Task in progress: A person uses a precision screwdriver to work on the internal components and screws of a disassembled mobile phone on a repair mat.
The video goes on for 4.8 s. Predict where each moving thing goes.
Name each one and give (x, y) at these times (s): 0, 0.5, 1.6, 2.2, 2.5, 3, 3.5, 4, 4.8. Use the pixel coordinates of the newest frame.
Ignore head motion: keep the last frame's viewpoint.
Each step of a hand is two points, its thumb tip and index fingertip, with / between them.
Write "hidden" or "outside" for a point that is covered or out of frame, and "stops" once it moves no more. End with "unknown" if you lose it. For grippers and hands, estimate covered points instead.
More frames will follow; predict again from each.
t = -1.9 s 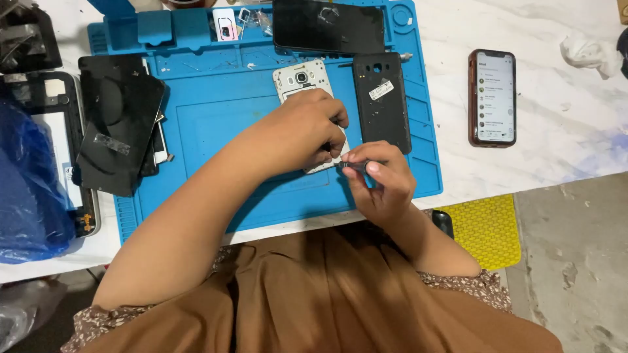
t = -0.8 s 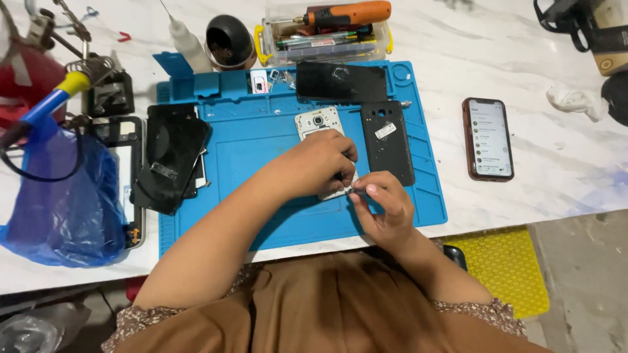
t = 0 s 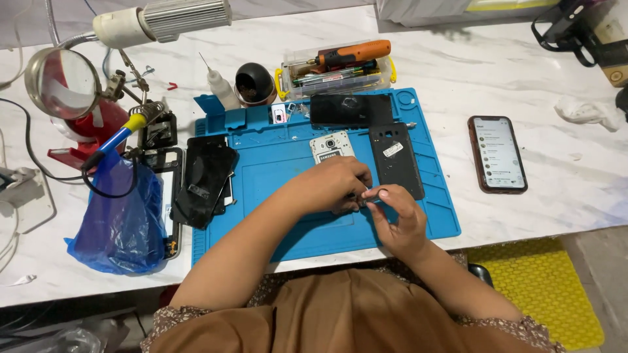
precision screwdriver: (372, 198) (374, 199) (385, 198) (400, 204) (410, 205) (413, 204) (414, 203) (417, 202) (418, 196)
left hand: (355, 209)/(354, 203) (356, 203)/(358, 197) (361, 192)/(357, 190) (358, 193)/(360, 197) (351, 196)/(357, 196) (355, 199)/(358, 196) (349, 196)/(354, 199) (354, 200)/(360, 202) (351, 193)/(358, 197)
right hand: (367, 203)/(378, 192) (370, 202)/(381, 193) (371, 201)/(388, 189) (390, 206)/(422, 204) (402, 207)/(440, 210) (407, 205)/(448, 213) (408, 203)/(448, 211) (408, 201)/(448, 209) (412, 195)/(451, 198)

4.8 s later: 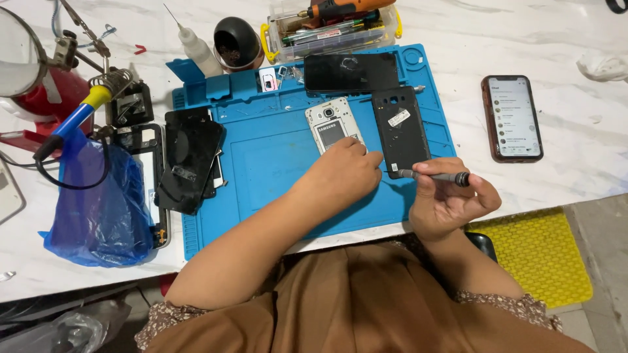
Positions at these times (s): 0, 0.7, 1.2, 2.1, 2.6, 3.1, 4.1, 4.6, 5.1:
precision screwdriver: (434, 176) (432, 177) (431, 172) (402, 170) (409, 172) (407, 173) (391, 194) stops
opened white Samsung phone: (341, 143) (340, 143) (339, 141) (338, 142) (335, 148) (335, 150) (339, 170) stops
left hand: (354, 170)/(361, 174) (350, 177)/(359, 182) (347, 168)/(358, 173) (363, 178)/(361, 175) (359, 217)/(360, 177) (323, 120)/(323, 116) (354, 189)/(356, 181) (354, 192)/(349, 175) (354, 193)/(350, 173)
right hand: (426, 174)/(473, 179) (423, 176)/(471, 179) (418, 170)/(464, 171) (389, 166)/(418, 165) (395, 174)/(432, 173) (395, 174)/(429, 171) (378, 200)/(402, 192) stops

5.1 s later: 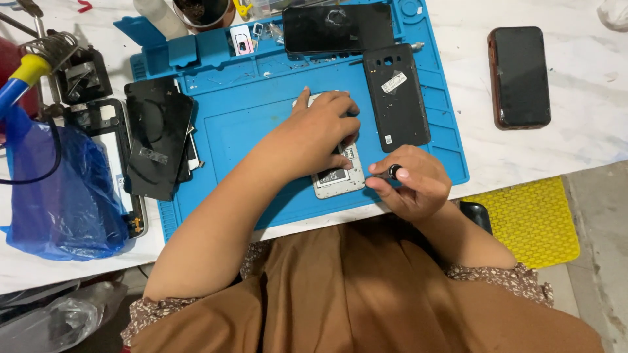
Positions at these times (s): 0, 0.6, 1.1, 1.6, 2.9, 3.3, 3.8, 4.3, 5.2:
precision screwdriver: (387, 175) (380, 179) (381, 183) (382, 183) (375, 189) (379, 186) (381, 182) (380, 181) (344, 166)
opened white Samsung phone: (329, 145) (329, 145) (330, 145) (331, 146) (331, 146) (330, 146) (330, 145) (329, 145) (319, 124)
left hand: (347, 169)/(341, 147) (347, 168)/(341, 147) (347, 167)/(341, 146) (348, 167)/(342, 146) (348, 168)/(342, 146) (348, 169)/(342, 146) (355, 183)/(362, 173) (361, 185)/(366, 178) (335, 171)/(339, 137)
right hand: (370, 181)/(397, 173) (366, 181)/(379, 169) (380, 188)/(382, 182) (378, 186)/(387, 188) (369, 193)/(374, 193) (375, 190)/(380, 182) (380, 183)/(384, 182) (384, 188)/(384, 180) (341, 162)/(335, 161)

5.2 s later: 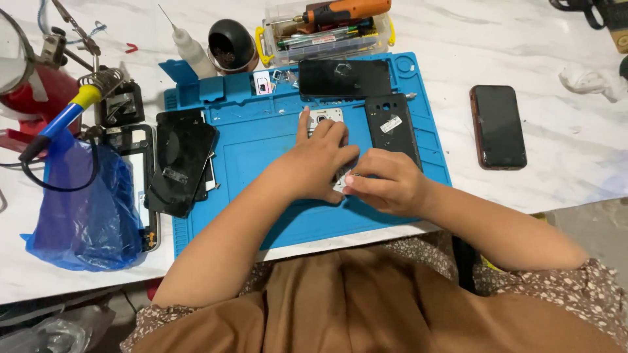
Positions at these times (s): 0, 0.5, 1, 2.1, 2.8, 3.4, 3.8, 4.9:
precision screwdriver: (349, 186) (355, 180) (362, 180) (363, 164) (363, 160) (370, 153) stops
left hand: (338, 196)/(342, 165) (338, 197)/(344, 175) (354, 191)/(349, 179) (353, 186)/(346, 178) (334, 191)/(332, 185) (342, 172)/(337, 174) stops
right hand: (346, 184)/(342, 181) (351, 182)/(347, 186) (361, 188)/(356, 189) (349, 169)/(351, 153) (353, 168)/(360, 150) (361, 160)/(373, 141) (360, 159)/(372, 138) (362, 156)/(372, 135)

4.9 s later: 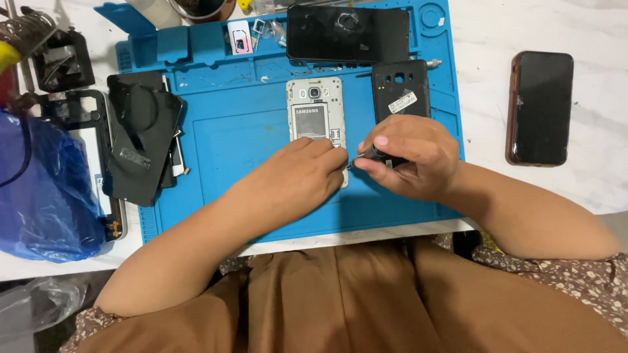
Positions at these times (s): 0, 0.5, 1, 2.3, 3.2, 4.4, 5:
precision screwdriver: (368, 155) (370, 150) (367, 148) (343, 176) (361, 153) (350, 165) (340, 169)
left hand: (336, 173)/(331, 176) (336, 172)/(329, 173) (335, 173)/(330, 174) (297, 198)/(313, 156) (330, 173)/(319, 170) (329, 172)/(323, 166) (325, 169)/(324, 165)
right hand: (357, 161)/(371, 140) (360, 154)/(377, 134) (355, 154)/(370, 134) (341, 185)/(349, 171) (349, 157)/(359, 144) (347, 165)/(343, 161) (350, 172)/(334, 169)

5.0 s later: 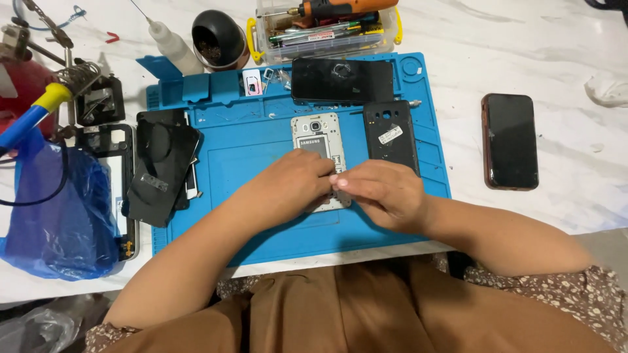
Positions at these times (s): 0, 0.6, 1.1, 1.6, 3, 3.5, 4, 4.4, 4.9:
precision screwdriver: (339, 186) (353, 195) (362, 171) (353, 186) (354, 184) (356, 188) stops
left hand: (325, 192)/(324, 189) (328, 197)/(328, 191) (331, 201)/(330, 194) (334, 199)/(328, 196) (334, 196)/(333, 190) (333, 185)/(328, 187) stops
right hand: (347, 190)/(334, 185) (352, 199)/(351, 194) (358, 179)/(361, 169) (348, 194)/(352, 188) (349, 196)/(360, 182) (350, 196)/(357, 190) (352, 190)/(352, 189) (351, 193)/(351, 195) (351, 194)/(351, 196)

